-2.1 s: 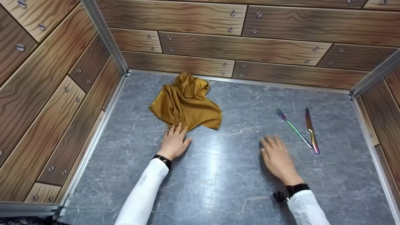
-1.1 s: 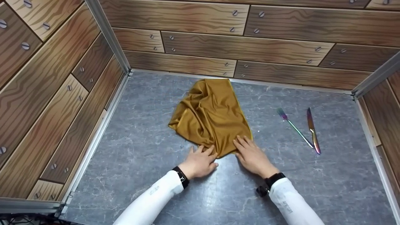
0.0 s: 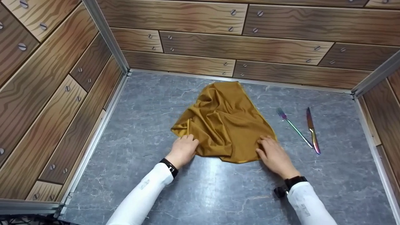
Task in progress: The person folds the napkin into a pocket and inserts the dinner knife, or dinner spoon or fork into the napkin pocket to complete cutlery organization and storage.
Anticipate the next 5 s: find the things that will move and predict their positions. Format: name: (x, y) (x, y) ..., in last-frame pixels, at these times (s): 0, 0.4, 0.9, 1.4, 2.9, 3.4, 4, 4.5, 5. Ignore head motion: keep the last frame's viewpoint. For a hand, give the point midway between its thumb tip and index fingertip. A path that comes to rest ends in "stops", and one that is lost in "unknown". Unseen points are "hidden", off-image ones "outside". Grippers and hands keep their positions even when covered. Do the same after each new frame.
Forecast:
mustard yellow cloth napkin: (224, 125) (225, 127) (223, 128) (222, 129) (218, 124) (219, 123) (222, 124) (220, 129) (220, 134)
left hand: (202, 149) (206, 161) (219, 171) (227, 172) (206, 155) (197, 148) (177, 141) (172, 162) (187, 145)
right hand: (261, 148) (265, 142) (263, 130) (258, 126) (230, 171) (250, 156) (265, 166) (264, 170) (263, 159)

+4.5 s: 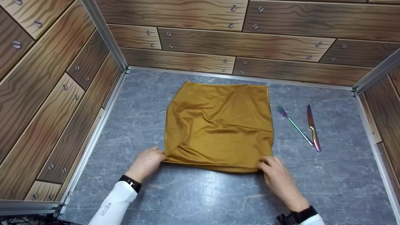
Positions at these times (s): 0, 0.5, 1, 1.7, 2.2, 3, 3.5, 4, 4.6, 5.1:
left hand: (172, 160) (186, 144) (188, 130) (176, 106) (187, 108) (192, 95) (202, 102) (182, 89) (194, 121) (187, 103)
right hand: (264, 169) (263, 157) (259, 143) stops

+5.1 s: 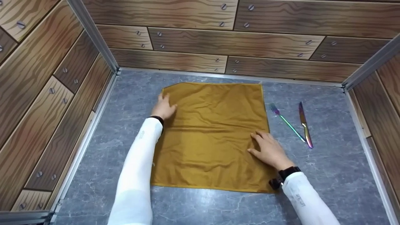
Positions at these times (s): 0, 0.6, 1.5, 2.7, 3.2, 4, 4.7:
left hand: (180, 103) (181, 102) (189, 99) (191, 117) (185, 129) stops

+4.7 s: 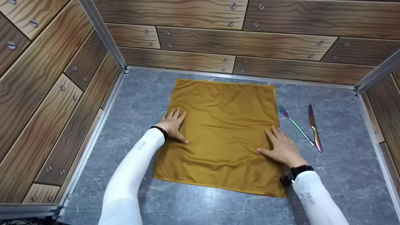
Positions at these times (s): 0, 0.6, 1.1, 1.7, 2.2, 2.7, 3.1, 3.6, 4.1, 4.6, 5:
mustard yellow cloth napkin: (223, 133) (223, 132) (223, 132) (223, 133) (224, 133) (223, 137) (221, 140) (221, 143) (220, 140) (219, 132) (219, 124)
left hand: (193, 129) (193, 129) (192, 113) (187, 94) (190, 102) (185, 100) (181, 98) (185, 104) (179, 98) (176, 81) (173, 77)
right hand: (266, 141) (266, 140) (270, 127) (276, 102) (266, 107) (264, 110) (267, 105) (266, 113) (270, 102) (276, 87) (279, 86)

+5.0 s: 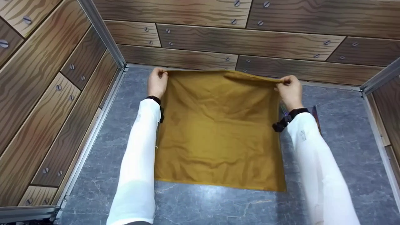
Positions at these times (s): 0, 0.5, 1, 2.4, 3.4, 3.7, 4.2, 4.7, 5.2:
mustard yellow cloth napkin: (221, 126) (221, 114) (220, 126) (221, 141) (222, 141) (222, 137) stops
left hand: (173, 77) (168, 78) (166, 100) (166, 164) (167, 166) (168, 158) stops
right hand: (283, 87) (288, 87) (292, 105) (289, 173) (287, 173) (287, 169) (286, 172) stops

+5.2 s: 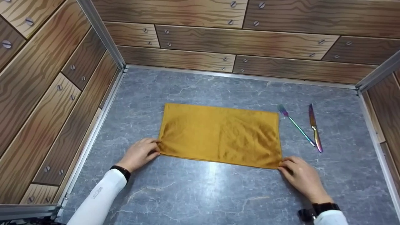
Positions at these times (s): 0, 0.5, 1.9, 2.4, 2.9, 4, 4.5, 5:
left hand: (167, 155) (167, 155) (224, 122) (225, 121) (229, 121) (195, 112) stops
right hand: (282, 169) (283, 168) (230, 123) (229, 121) (231, 121) (232, 120) (246, 120) (263, 121)

